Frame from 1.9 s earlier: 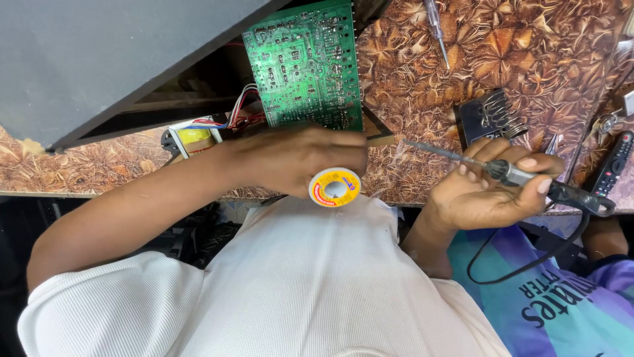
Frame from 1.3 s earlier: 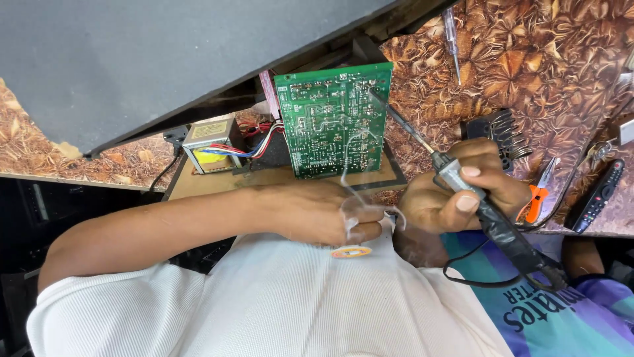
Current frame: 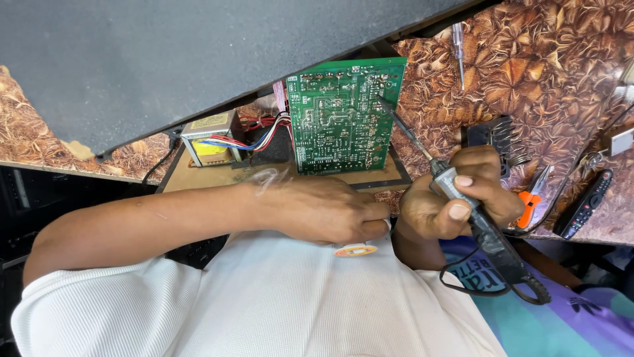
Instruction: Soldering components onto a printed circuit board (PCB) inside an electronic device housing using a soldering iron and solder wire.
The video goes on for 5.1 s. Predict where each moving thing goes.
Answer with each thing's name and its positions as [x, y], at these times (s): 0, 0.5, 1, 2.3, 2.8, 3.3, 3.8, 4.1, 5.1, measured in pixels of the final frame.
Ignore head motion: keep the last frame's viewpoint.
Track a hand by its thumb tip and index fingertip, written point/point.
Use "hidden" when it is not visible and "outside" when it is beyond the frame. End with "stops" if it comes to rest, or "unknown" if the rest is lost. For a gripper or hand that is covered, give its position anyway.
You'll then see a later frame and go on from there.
soldering iron: [452, 186] [452, 187] [456, 189] [428, 187] [429, 199] [430, 198] [438, 196] [438, 196] [432, 200]
left hand: [366, 234]/[361, 228] [370, 233]/[366, 227] [370, 232]/[372, 227] [345, 238]/[352, 232] stops
right hand: [463, 205]/[470, 188] [462, 210]/[469, 188] [468, 210]/[472, 193] [442, 204]/[447, 185] [443, 220]/[451, 200] [444, 213]/[451, 198] [460, 212]/[459, 197] [459, 211]/[459, 196] [445, 218]/[456, 197]

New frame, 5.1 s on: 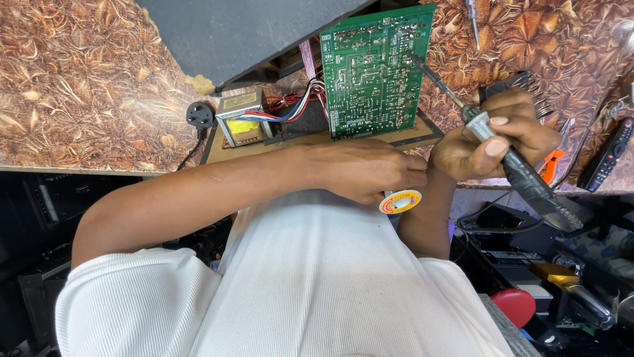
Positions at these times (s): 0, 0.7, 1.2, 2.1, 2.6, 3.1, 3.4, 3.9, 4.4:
soldering iron: [481, 129] [483, 129] [494, 132] [539, 105] [531, 114] [522, 114] [518, 111] [497, 144] [506, 129]
solder wire spool with yellow label: [400, 201] [399, 202] [398, 203] [367, 178] [345, 161] [370, 142] [364, 137] [380, 147] [383, 134]
left hand: [386, 192]/[399, 188] [385, 193]/[398, 190] [392, 198]/[398, 191] [436, 198]/[413, 202] [377, 130]/[368, 120] [396, 104]/[384, 101] [384, 113]/[382, 99] [426, 141]/[411, 128] [419, 133]/[418, 110]
right hand: [499, 139]/[503, 125] [503, 140]/[503, 126] [513, 145]/[513, 132] [575, 105]/[556, 97] [565, 116]/[542, 106] [551, 112]/[520, 108] [547, 117]/[523, 105] [467, 156]/[442, 128] [479, 139]/[429, 136]

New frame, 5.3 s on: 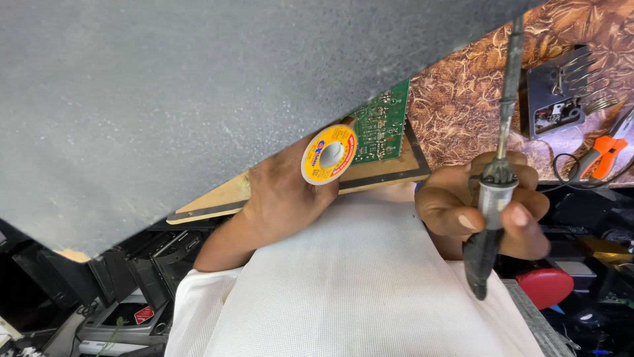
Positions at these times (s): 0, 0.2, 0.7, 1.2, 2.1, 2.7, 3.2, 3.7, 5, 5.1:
soldering iron: [496, 188] [481, 192] [481, 193] [468, 200] [460, 192] [463, 193] [464, 193] [470, 195] [457, 191] [455, 193]
solder wire spool with yellow label: [329, 154] [330, 148] [333, 143] [344, 142] [345, 144] [343, 138] [341, 137] [337, 139] [341, 135] [342, 135]
left hand: [324, 167]/[339, 132] [329, 165]/[319, 159] [329, 154]/[319, 150] [336, 162]/[330, 155] [338, 157]/[325, 159] [331, 159]/[331, 146] [331, 156]/[335, 131] [328, 162]/[326, 151] [335, 156]/[330, 144] [336, 156]/[331, 141]
right hand: [473, 217]/[510, 212] [472, 221]/[501, 212] [491, 230]/[504, 212] [481, 234]/[490, 217] [476, 226]/[484, 206] [483, 225]/[487, 206] [481, 226]/[490, 206] [490, 230]/[496, 211] [472, 225]/[482, 207] [469, 227]/[479, 209]

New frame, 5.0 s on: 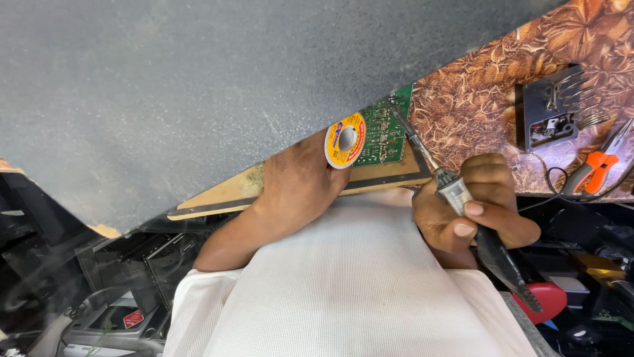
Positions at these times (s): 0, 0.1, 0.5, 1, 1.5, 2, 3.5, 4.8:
left hand: [337, 160]/[334, 148] [339, 160]/[334, 146] [335, 164]/[334, 143] [336, 159]/[334, 133] [336, 158]/[334, 123] [341, 159]/[336, 127] [335, 160]/[331, 128] [335, 157]/[329, 141]
right hand: [471, 228]/[480, 211] [468, 229]/[478, 213] [467, 233]/[478, 214] [468, 231]/[479, 212] [468, 229]/[478, 211] [472, 230]/[483, 212] [484, 226]/[489, 204] [483, 221]/[484, 201]

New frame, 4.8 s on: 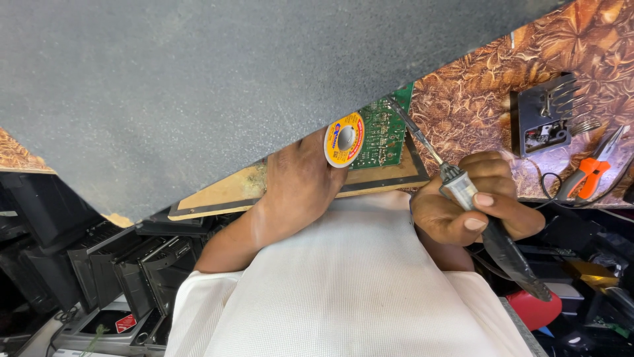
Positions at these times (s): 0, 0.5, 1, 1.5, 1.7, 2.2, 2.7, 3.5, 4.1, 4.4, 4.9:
soldering iron: [462, 190] [461, 192] [458, 190] [461, 192] [463, 192] [464, 193] [511, 171] [510, 154] [515, 157] [514, 154] [521, 150]
left hand: [337, 158]/[331, 142] [339, 155]/[333, 119] [335, 152]/[334, 109] [336, 159]/[332, 122] [338, 157]/[330, 132] [337, 158]/[330, 134] [339, 159]/[330, 127] [340, 155]/[328, 160] stops
right hand: [482, 220]/[482, 201] [483, 224]/[482, 204] [474, 219]/[465, 200] [482, 223]/[476, 202] [482, 222]/[478, 201] [488, 225]/[488, 204] [553, 180]/[538, 172] [552, 159]/[540, 158] [559, 162]/[543, 160] [559, 157]/[543, 156] [565, 149]/[548, 149]

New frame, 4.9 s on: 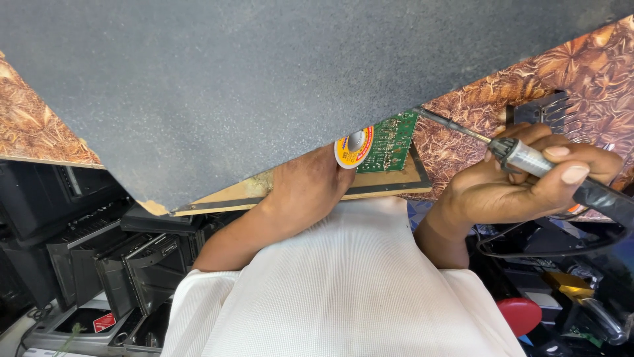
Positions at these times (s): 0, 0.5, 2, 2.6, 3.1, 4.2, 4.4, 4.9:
soldering iron: [529, 162] [528, 161] [583, 316] [535, 259] [504, 231] [511, 210] [508, 210] [501, 205]
solder wire spool with yellow label: [354, 144] [354, 141] [357, 152] [354, 152] [350, 161] [364, 155] [361, 153] [353, 146]
left hand: [346, 158]/[333, 164] [344, 156]/[333, 163] [345, 152]/[348, 141] [345, 153]/[350, 143] [349, 163]/[349, 152] [360, 150]/[353, 148] [353, 158]/[354, 146] [356, 151]/[348, 139]
right hand: [573, 163]/[554, 162] [573, 164]/[552, 161] [563, 332]/[586, 323] [549, 285]/[549, 252] [526, 251]/[508, 224] [529, 217]/[517, 203] [527, 220]/[516, 204] [522, 219]/[514, 198]

